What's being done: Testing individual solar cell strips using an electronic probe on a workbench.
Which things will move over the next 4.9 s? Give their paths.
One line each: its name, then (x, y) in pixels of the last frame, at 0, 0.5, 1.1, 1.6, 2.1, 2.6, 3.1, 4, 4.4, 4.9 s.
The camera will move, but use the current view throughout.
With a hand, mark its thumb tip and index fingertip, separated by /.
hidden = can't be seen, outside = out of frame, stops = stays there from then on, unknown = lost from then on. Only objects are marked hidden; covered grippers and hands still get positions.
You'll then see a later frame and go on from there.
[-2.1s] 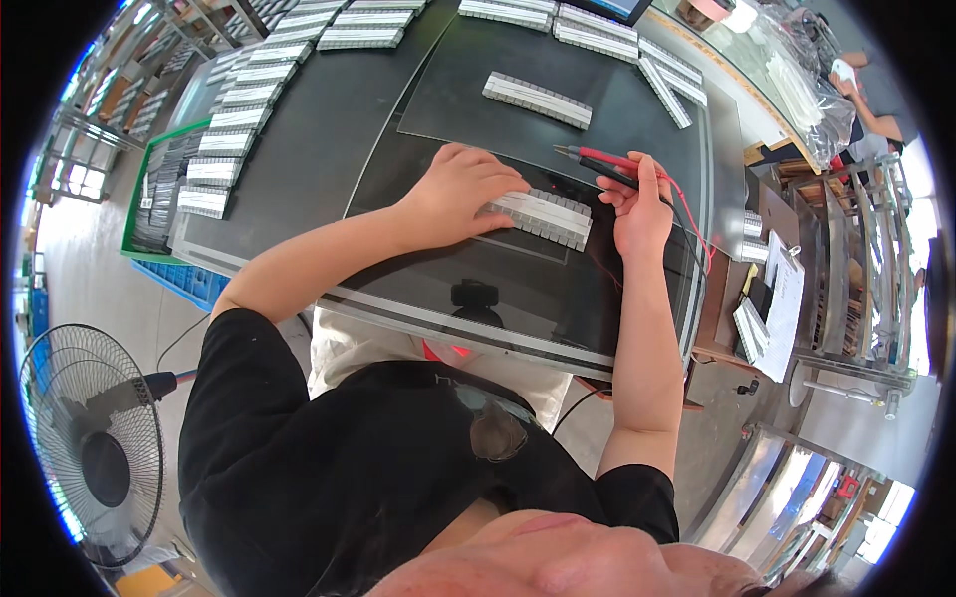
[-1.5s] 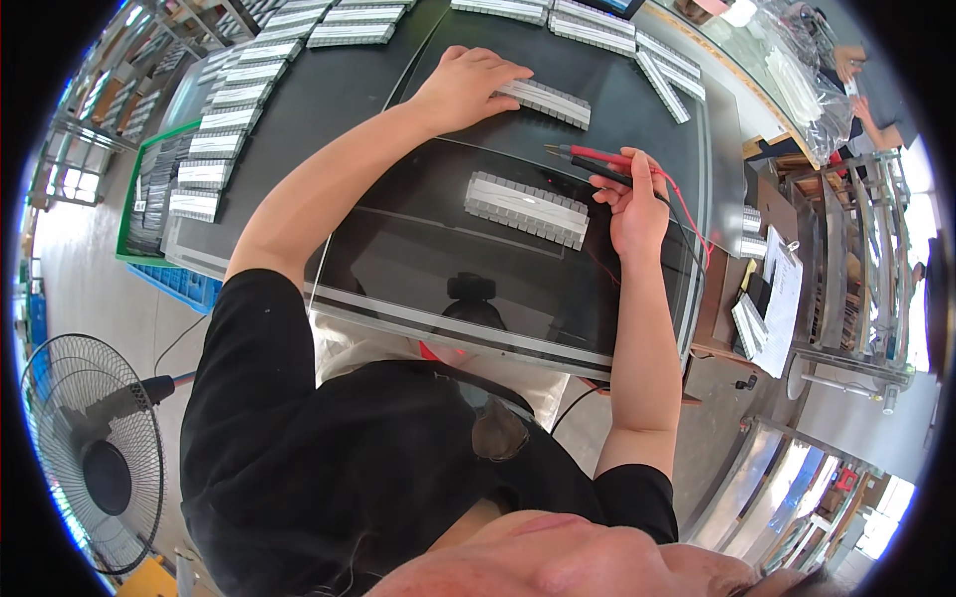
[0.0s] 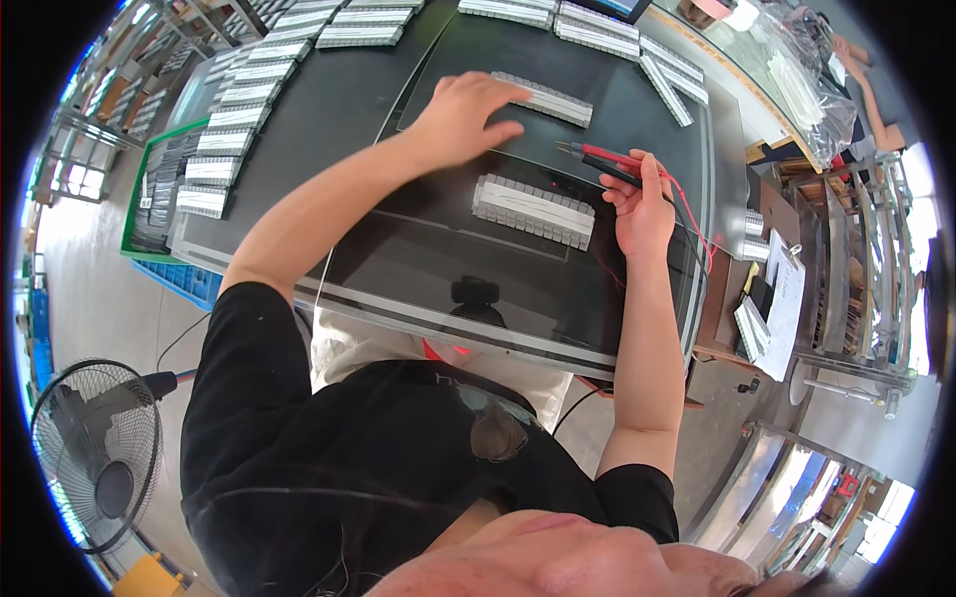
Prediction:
silver solar cell strip: (541, 99) (540, 140) (542, 154) (539, 204) (534, 205) (534, 205) (534, 205) hidden hidden hidden
silver solar cell strip: hidden (540, 98) (540, 98) (540, 98) (543, 100) (543, 157) (540, 176) (533, 213) stops
silver solar cell strip: hidden hidden hidden hidden hidden (541, 113) (541, 113) (542, 115) (546, 143) (542, 159)
left hand: (515, 132)/(526, 99) (522, 145)/(538, 116) (522, 160)/(535, 133) (506, 212)/(523, 175) (521, 109)/(532, 78) (521, 162)/(539, 134) unknown
right hand: (652, 160)/(633, 153) (647, 158)/(627, 153) (634, 156)/(618, 152) (655, 160)/(637, 154) (651, 160)/(630, 155) (640, 156)/(622, 153) (635, 156)/(619, 154) (657, 160)/(638, 153) (653, 159)/(633, 154) (631, 156)/(614, 153)

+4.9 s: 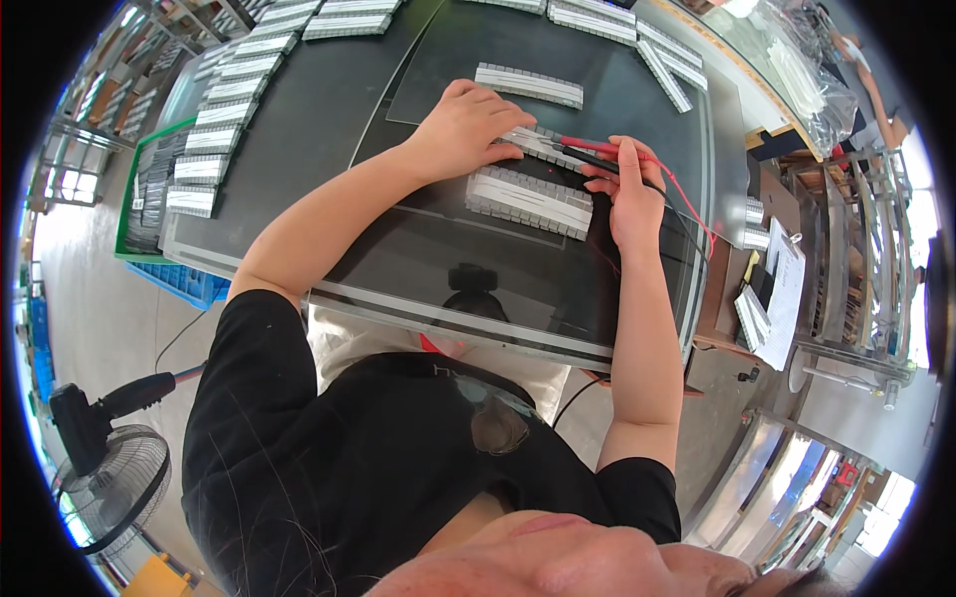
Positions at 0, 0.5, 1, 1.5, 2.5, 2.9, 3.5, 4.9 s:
red and black test probes: (590, 152) (591, 152) (616, 148) (611, 148) (590, 154) (591, 152) (619, 149) (593, 151)
silver solar cell strip: (538, 146) (541, 148) (542, 169) (529, 208) (529, 208) (529, 208) (529, 208) hidden
silver solar cell strip: (529, 85) (529, 85) (529, 85) (531, 87) (537, 147) (538, 149) (542, 173) (528, 210)
silver solar cell strip: hidden hidden hidden hidden (538, 106) (538, 106) (538, 106) (544, 144)
left hand: (516, 151)/(528, 122) (516, 152)/(527, 124) (508, 180)/(521, 142) (509, 104)/(518, 71) (513, 154)/(532, 128) (513, 154)/(532, 128) (509, 181)/(525, 149) (517, 160)/(522, 130)
right hand: (629, 144)/(612, 140) (630, 143)/(613, 141) (665, 151)/(645, 144) (658, 149)/(639, 141) (632, 143)/(613, 141) (631, 143)/(613, 142) (666, 150)/(646, 144) (630, 143)/(615, 139)

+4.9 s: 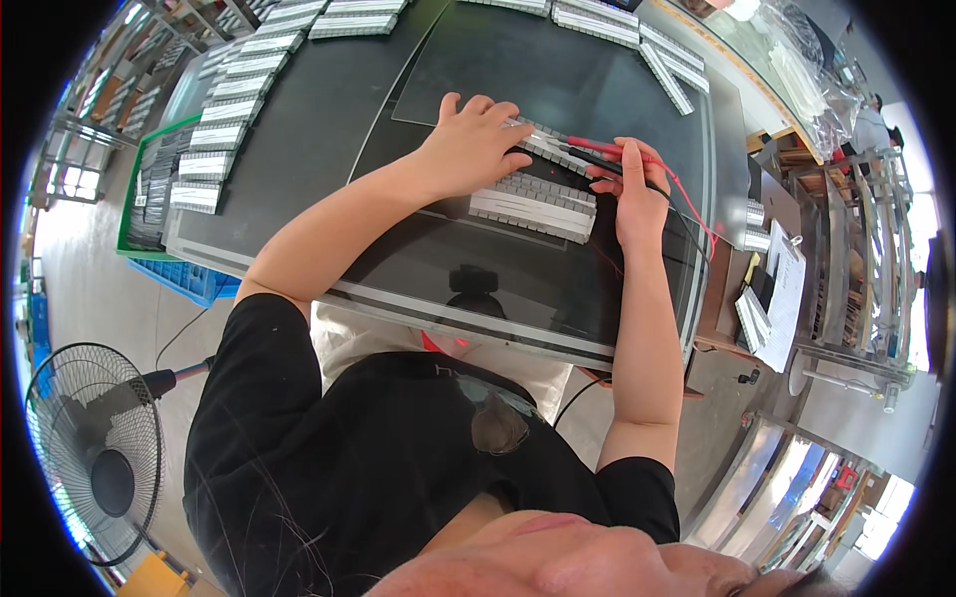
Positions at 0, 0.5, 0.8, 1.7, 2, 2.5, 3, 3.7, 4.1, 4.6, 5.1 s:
red and black test probes: (596, 152) (604, 151) (622, 145) (608, 147) (605, 147) (592, 153) (600, 156) (599, 159) (598, 160) stops
silver solar cell strip: (548, 145) (556, 147) (552, 152) (546, 206) hidden hidden hidden hidden hidden hidden hidden
stack of solar cell strips: (533, 209) (533, 209) (533, 209) (541, 220) (541, 227) (550, 241) (549, 246) (345, 124) (337, 113) (345, 98) (347, 57)
left hand: (521, 160)/(527, 130) (529, 152)/(537, 119) (526, 160)/(524, 131) (524, 230)/(531, 191) (521, 234)/(541, 187) (527, 253)/(550, 212) (531, 243)/(562, 207) (336, 133)/(338, 115) (324, 122)/(330, 100) (330, 119)/(341, 89) (333, 70)/(348, 57)
right hand: (633, 144)/(618, 140) (643, 143)/(625, 140) (662, 145)/(645, 139) (651, 144)/(630, 136) (649, 142)/(629, 136) (639, 146)/(617, 138) (643, 152)/(623, 143) stops

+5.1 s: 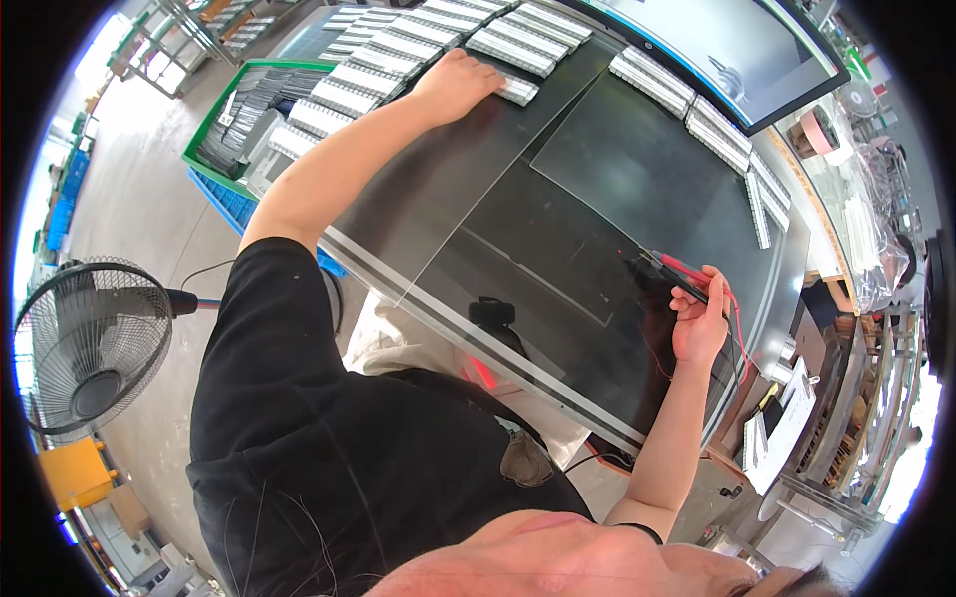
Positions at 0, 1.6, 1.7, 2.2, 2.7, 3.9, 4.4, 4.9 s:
stack of solar cell strips: (502, 84) (493, 65) stops
stack of solar cell strips: (648, 87) (660, 96) (659, 106) (658, 186) (657, 180) (665, 189) stops
silver solar cell strip: hidden hidden hidden hidden (648, 167) (628, 271) (619, 281) (619, 281)
left hand: (482, 88)/(499, 82) (644, 102)/(648, 85) (638, 109)/(644, 94) (614, 177)/(645, 155) (620, 169)/(643, 144) (599, 267)/(633, 243) (621, 178)/(646, 152) (621, 178)/(648, 157)

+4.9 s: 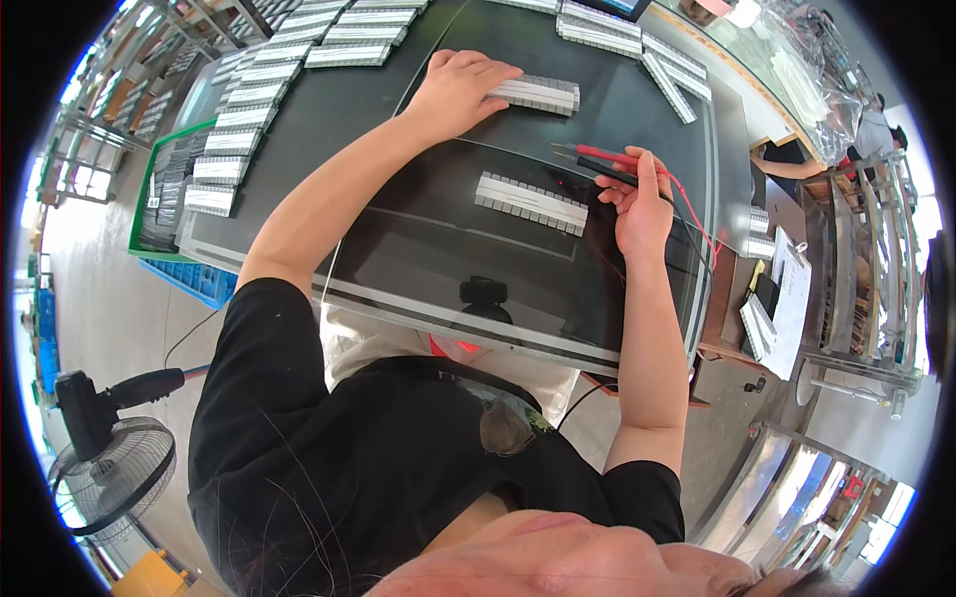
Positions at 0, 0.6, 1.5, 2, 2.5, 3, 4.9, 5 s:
silver solar cell strip: (527, 93) (542, 160) (530, 204) (530, 204) (530, 204) hidden hidden hidden
silver solar cell strip: hidden (523, 98) (524, 100) (544, 152) (540, 161) (541, 211) hidden hidden
silver solar cell strip: hidden hidden hidden (534, 109) (534, 109) (534, 109) (543, 201) (540, 207)
left hand: (500, 105)/(517, 74) (525, 169)/(548, 138) (500, 113)/(513, 81) (516, 153)/(535, 128) (521, 168)/(539, 144) (511, 212)/(532, 181) (513, 209)/(538, 172) (513, 210)/(537, 173)

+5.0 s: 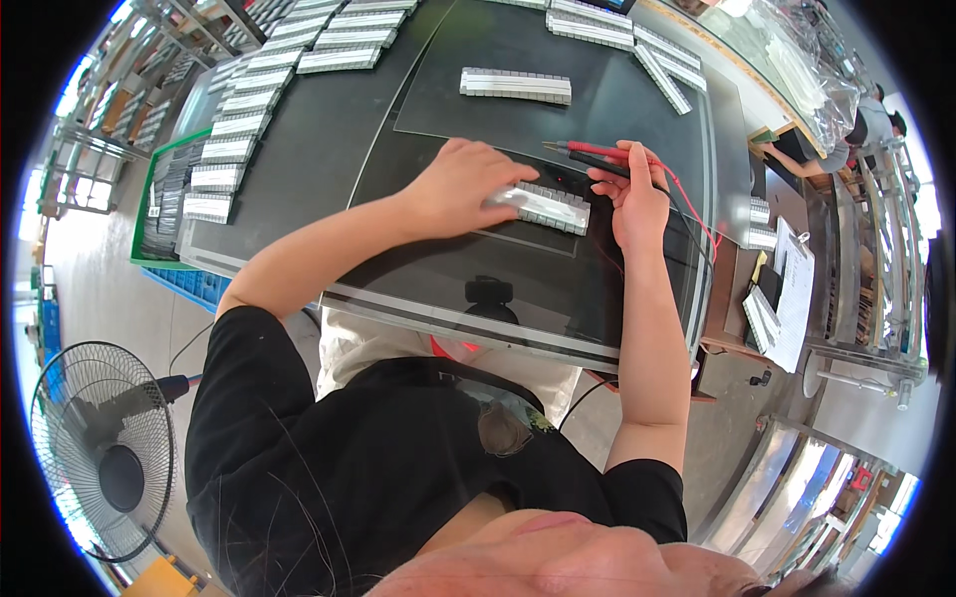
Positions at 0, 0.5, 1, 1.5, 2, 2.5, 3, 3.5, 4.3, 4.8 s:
stack of solar cell strips: (515, 87) (518, 83) (535, 92) stops
silver solar cell strip: hidden hidden (533, 87) (549, 157) (547, 158) (547, 186) (531, 206) stops
silver solar cell strip: hidden hidden hidden (535, 91) (535, 91) (535, 91) (536, 94) (536, 95) (541, 151) (545, 151)
left hand: (508, 209)/(531, 171) (492, 94)/(504, 62) (512, 97)/(527, 69) (525, 162)/(546, 129) (523, 163)/(543, 131) (517, 197)/(535, 160) (500, 105)/(507, 67) (506, 106)/(512, 74) (508, 157)/(522, 125) (504, 157)/(517, 123)

